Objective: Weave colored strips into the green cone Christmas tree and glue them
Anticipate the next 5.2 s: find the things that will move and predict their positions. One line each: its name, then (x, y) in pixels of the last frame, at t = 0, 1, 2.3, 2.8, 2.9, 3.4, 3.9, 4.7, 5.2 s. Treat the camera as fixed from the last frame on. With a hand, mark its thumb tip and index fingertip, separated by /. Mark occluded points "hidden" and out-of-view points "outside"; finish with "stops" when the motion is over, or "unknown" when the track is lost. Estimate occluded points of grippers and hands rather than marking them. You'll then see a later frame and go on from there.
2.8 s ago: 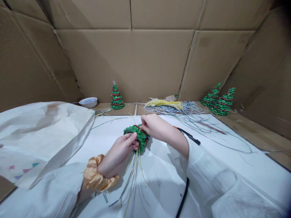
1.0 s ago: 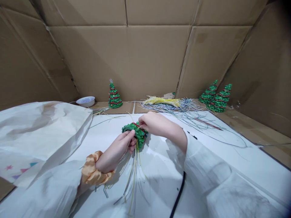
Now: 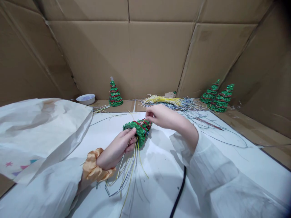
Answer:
left hand: (138, 128)/(132, 138) (137, 129)/(135, 137) (140, 131)/(140, 133) (141, 133)/(139, 132) (142, 132)/(140, 131) (142, 133)/(140, 130) (141, 134)/(138, 133) (141, 133)/(140, 131) (141, 133)/(138, 134)
right hand: (146, 119)/(145, 121) (142, 124)/(141, 127) (142, 124)/(140, 127) (137, 133)/(139, 127) (137, 133)/(138, 128) (137, 133)/(137, 129) (138, 133)/(138, 128) (137, 134)/(141, 129) (137, 133)/(140, 128)

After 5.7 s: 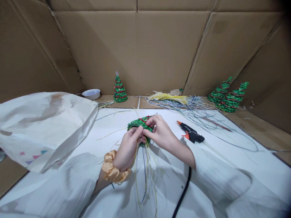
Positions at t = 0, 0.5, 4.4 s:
left hand: (144, 126)/(145, 134) (145, 126)/(146, 130) (144, 122)/(143, 128)

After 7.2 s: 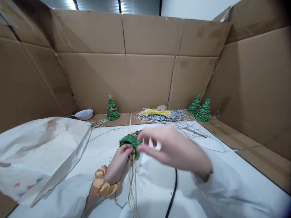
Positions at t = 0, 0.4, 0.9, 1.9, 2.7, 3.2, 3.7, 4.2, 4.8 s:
green cone Christmas tree with dangling strips: (131, 142) (133, 139) (134, 139) (136, 138) stops
left hand: (135, 148)/(134, 150) (134, 149)/(134, 148) (134, 147)/(133, 148) (135, 145)/(134, 145) (137, 142)/(139, 133) (138, 141)/(138, 135) (138, 142)/(136, 135) (140, 141)/(134, 135) (140, 140)/(134, 135)

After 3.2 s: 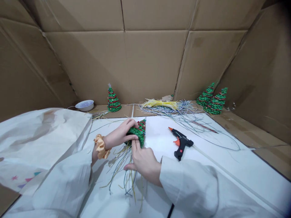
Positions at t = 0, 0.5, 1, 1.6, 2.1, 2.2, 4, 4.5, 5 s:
green cone Christmas tree with dangling strips: (137, 132) (137, 132) (137, 131) (136, 132) (134, 133) (133, 133) hidden (129, 138) (121, 139)
black and orange hot glue gun: (182, 140) (182, 140) (182, 140) (182, 140) (182, 140) (182, 140) (170, 139) (150, 134) (127, 137)
left hand: (139, 136)/(139, 129) (139, 137)/(137, 130) (141, 136)/(135, 130) (141, 135)/(134, 130) (141, 136)/(132, 130) (139, 135)/(131, 130) unknown
right hand: (121, 167)/(133, 139) (123, 166)/(133, 139) (123, 163)/(133, 139) (122, 163)/(133, 141) (123, 169)/(129, 141) (126, 170)/(131, 145) (169, 153)/(170, 148) (141, 147)/(133, 149) (120, 151)/(114, 156)

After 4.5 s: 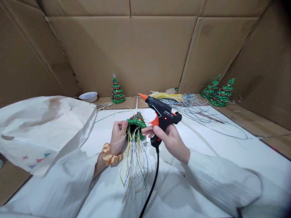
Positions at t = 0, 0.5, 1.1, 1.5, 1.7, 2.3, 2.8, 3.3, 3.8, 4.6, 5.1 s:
green cone Christmas tree with dangling strips: (136, 125) (130, 124) (131, 127) (132, 125) (133, 125) (133, 124) (132, 127) (134, 127) (135, 125) (141, 122) (142, 122)
black and orange hot glue gun: (163, 114) (138, 119) (143, 124) (143, 122) (143, 122) (145, 121) (143, 124) (144, 124) (148, 123) (159, 122) (163, 122)
left hand: (127, 120)/(126, 125) (126, 121)/(125, 125) (128, 124)/(127, 125) (132, 129)/(129, 124) (132, 129)/(131, 123) (132, 129)/(131, 123) (133, 133)/(131, 125) (135, 133)/(132, 126) (135, 132)/(131, 129) (139, 133)/(135, 128) (143, 131)/(137, 126)
right hand: (154, 126)/(145, 130) (131, 133)/(124, 138) (135, 136)/(130, 136) (136, 133)/(130, 132) (137, 132)/(131, 132) (137, 132)/(132, 131) (137, 134)/(132, 130) (137, 134)/(133, 132) (140, 133)/(137, 133) (152, 130)/(153, 132) (152, 130)/(156, 131)

